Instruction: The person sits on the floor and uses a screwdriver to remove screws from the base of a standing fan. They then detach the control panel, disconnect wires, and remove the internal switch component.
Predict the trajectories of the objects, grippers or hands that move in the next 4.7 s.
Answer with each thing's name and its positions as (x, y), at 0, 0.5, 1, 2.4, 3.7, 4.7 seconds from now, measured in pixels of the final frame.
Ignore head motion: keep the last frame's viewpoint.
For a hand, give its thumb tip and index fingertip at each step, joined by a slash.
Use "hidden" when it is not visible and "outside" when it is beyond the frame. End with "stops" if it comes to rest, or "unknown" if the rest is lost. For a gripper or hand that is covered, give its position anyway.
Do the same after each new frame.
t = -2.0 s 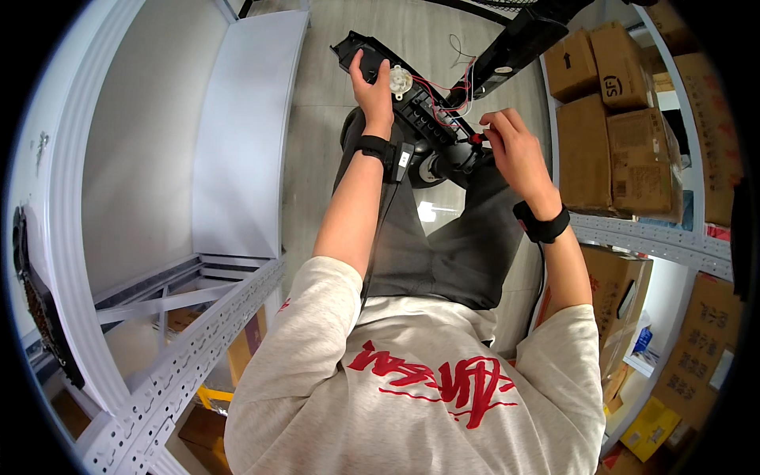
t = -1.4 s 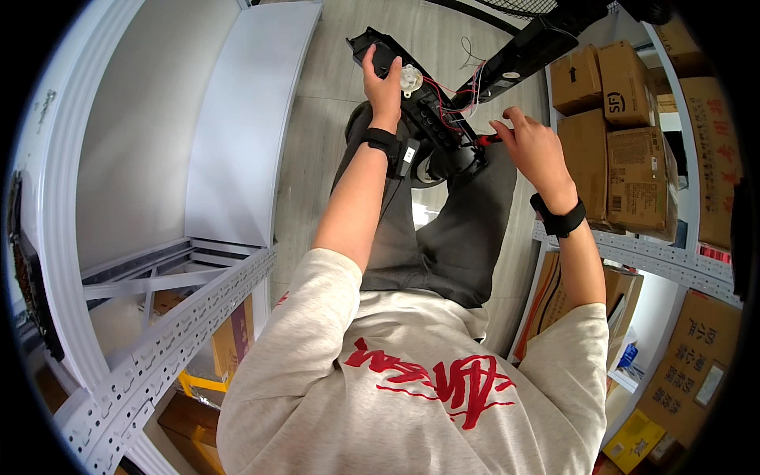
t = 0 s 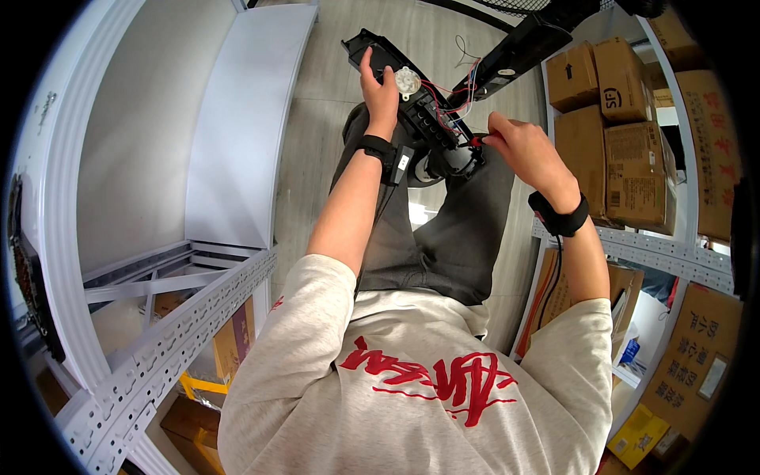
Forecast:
red and black screwdriver: (480, 140) (481, 143) (482, 138) (482, 137) (416, 56) (433, 63)
left hand: (390, 68)/(372, 50) (390, 67)/(372, 49) (389, 67)/(370, 50) (389, 67)/(371, 50) (393, 69)/(383, 55) (390, 69)/(390, 65)
right hand: (491, 136)/(501, 132) (494, 138)/(508, 132) (492, 136)/(493, 131) (492, 136)/(491, 122) (437, 58)/(437, 45) (451, 66)/(454, 54)

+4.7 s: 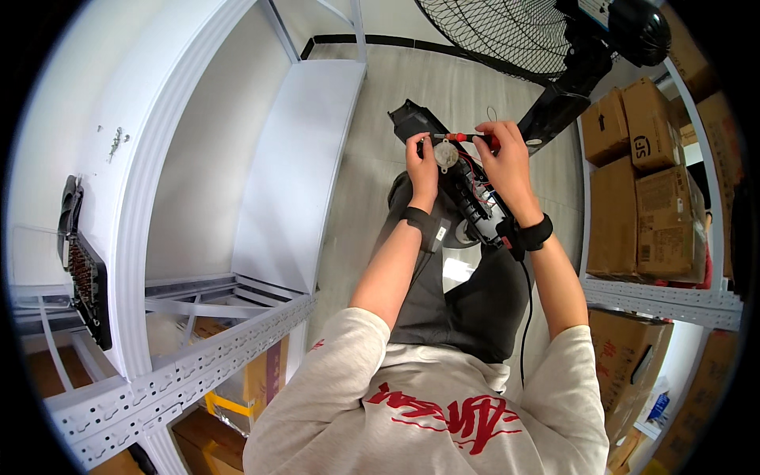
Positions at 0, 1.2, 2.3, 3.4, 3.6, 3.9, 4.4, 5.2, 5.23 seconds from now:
black fan control panel cover: (454, 175) (447, 171) (451, 171) (453, 164) (448, 165) stops
red and black screwdriver: (463, 138) (493, 146) (481, 151) (485, 130) (485, 132) (490, 134) (473, 141) (473, 180) (473, 180)
round white timer switch: (445, 154) (440, 152) (444, 149) (474, 135) (472, 133) (480, 139) (463, 145) (454, 145) (453, 146)
left hand: (427, 139)/(428, 135) (426, 141)/(413, 121) (432, 139)/(423, 128) (441, 152)/(437, 135) (437, 153)/(434, 136) (436, 152)/(431, 136) (434, 148)/(434, 134) (429, 147)/(427, 133) (429, 147)/(427, 133)
right hand: (479, 140)/(482, 128) (506, 161)/(496, 151) (477, 167)/(481, 157) (468, 143)/(488, 129) (474, 141)/(478, 138) (482, 138)/(479, 146) (465, 150)/(476, 141) (472, 197)/(483, 186) (473, 198)/(483, 186)

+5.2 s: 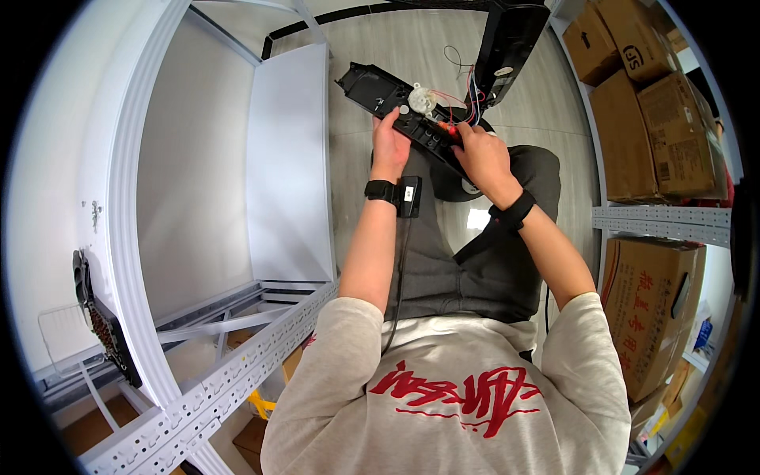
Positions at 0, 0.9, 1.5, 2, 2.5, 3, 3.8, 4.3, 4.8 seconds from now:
black fan control panel cover: (416, 121) (419, 124) (420, 130) (422, 132) (424, 131) (426, 130) (420, 141) (431, 161) (440, 171)
red and black screwdriver: (451, 129) (496, 103) (489, 119) (428, 105) (426, 113) (463, 97) (485, 98) (485, 95) (476, 91)
round white timer switch: (422, 100) (420, 107) (422, 110) (430, 117) (431, 119) (451, 109) (478, 115) (476, 108) (465, 107)
black push-button switch block: (448, 139) (468, 111) (479, 121) (449, 86) (449, 86) (453, 88) (458, 92) stops
left hand: (396, 108)/(390, 95) (391, 109)/(386, 96) (391, 109)/(389, 98) (403, 110)/(400, 97) (411, 112)/(408, 98) (410, 112)/(405, 97) (404, 114)/(396, 102) (406, 140)/(399, 132) (427, 170)/(426, 167)
right hand: (457, 148)/(464, 134) (489, 118)/(493, 105) (493, 129)/(492, 116) (422, 125)/(434, 96) (430, 134)/(435, 103) (456, 110)/(451, 97) (492, 105)/(469, 106) (490, 98)/(467, 101) (482, 97)/(457, 101)

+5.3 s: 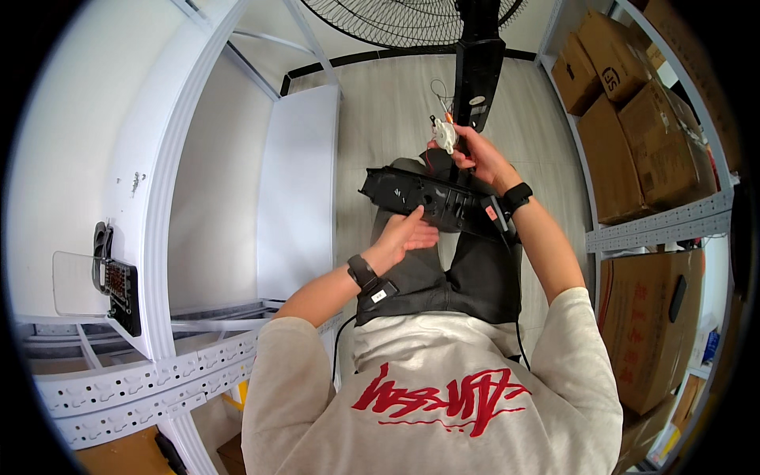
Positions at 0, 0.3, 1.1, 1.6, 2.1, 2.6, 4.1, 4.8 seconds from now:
round white timer switch: (444, 135) (445, 138) (428, 133) (433, 129) (433, 129) (437, 127) (446, 140) (449, 142)
left hand: (422, 206)/(428, 226) (429, 191)/(433, 211) (420, 131)/(424, 127) (420, 128)/(425, 127) (417, 130)/(425, 130) (429, 132)/(424, 113) (443, 150)/(436, 118) (448, 152)/(441, 122)
right hand: (455, 126)/(439, 132) (457, 128)/(441, 136) (442, 131)/(451, 133) (440, 136)/(445, 141) (438, 136)/(434, 147) (445, 134)/(441, 142) (456, 144)/(447, 140) (460, 147)/(452, 140)

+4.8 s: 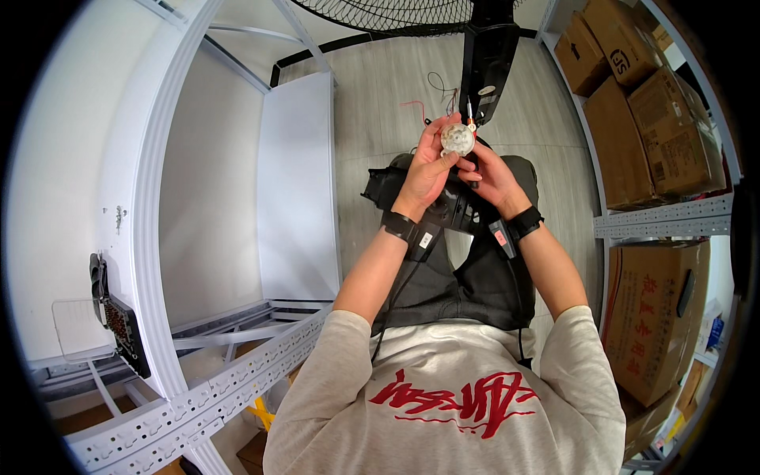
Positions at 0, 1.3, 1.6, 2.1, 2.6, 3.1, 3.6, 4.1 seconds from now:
red and black screwdriver: (471, 125) (469, 125) (465, 127) (477, 128) (472, 128) (466, 131) (474, 134) (481, 136)
round white timer switch: (457, 140) (462, 147) (463, 151) (464, 141) (462, 144) (460, 151) (462, 161) (447, 140)
left hand: (457, 154)/(448, 118) (461, 162)/(457, 121) (460, 167)/(459, 127) (454, 153)/(447, 120) (457, 160)/(454, 127) (453, 168)/(455, 132) (453, 175)/(460, 141) (443, 156)/(436, 120)
right hand: (469, 144)/(460, 136) (468, 144)/(459, 147) (468, 145)/(464, 154) (470, 146)/(460, 143) (469, 148)/(461, 150) (467, 148)/(461, 155) (461, 152)/(462, 164) (480, 136)/(466, 148)

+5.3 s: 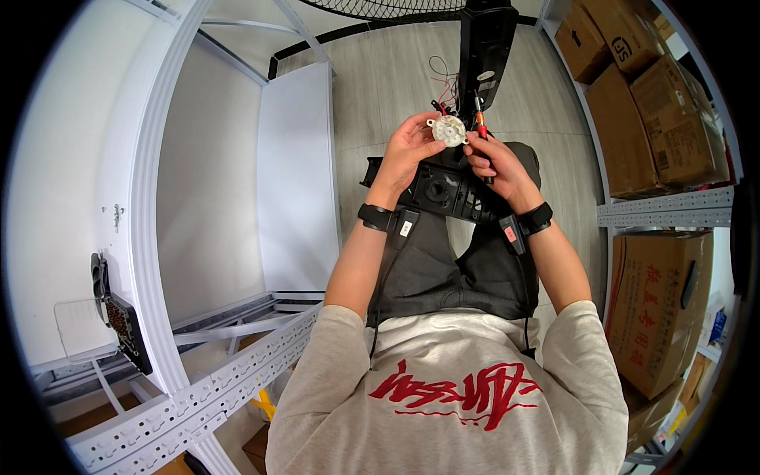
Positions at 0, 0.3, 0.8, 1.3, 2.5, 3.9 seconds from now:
left hand: (444, 145)/(439, 114) (445, 145)/(439, 113) (446, 144)/(439, 113) (444, 139)/(440, 113) (444, 139)/(440, 118) (441, 129)/(428, 122)

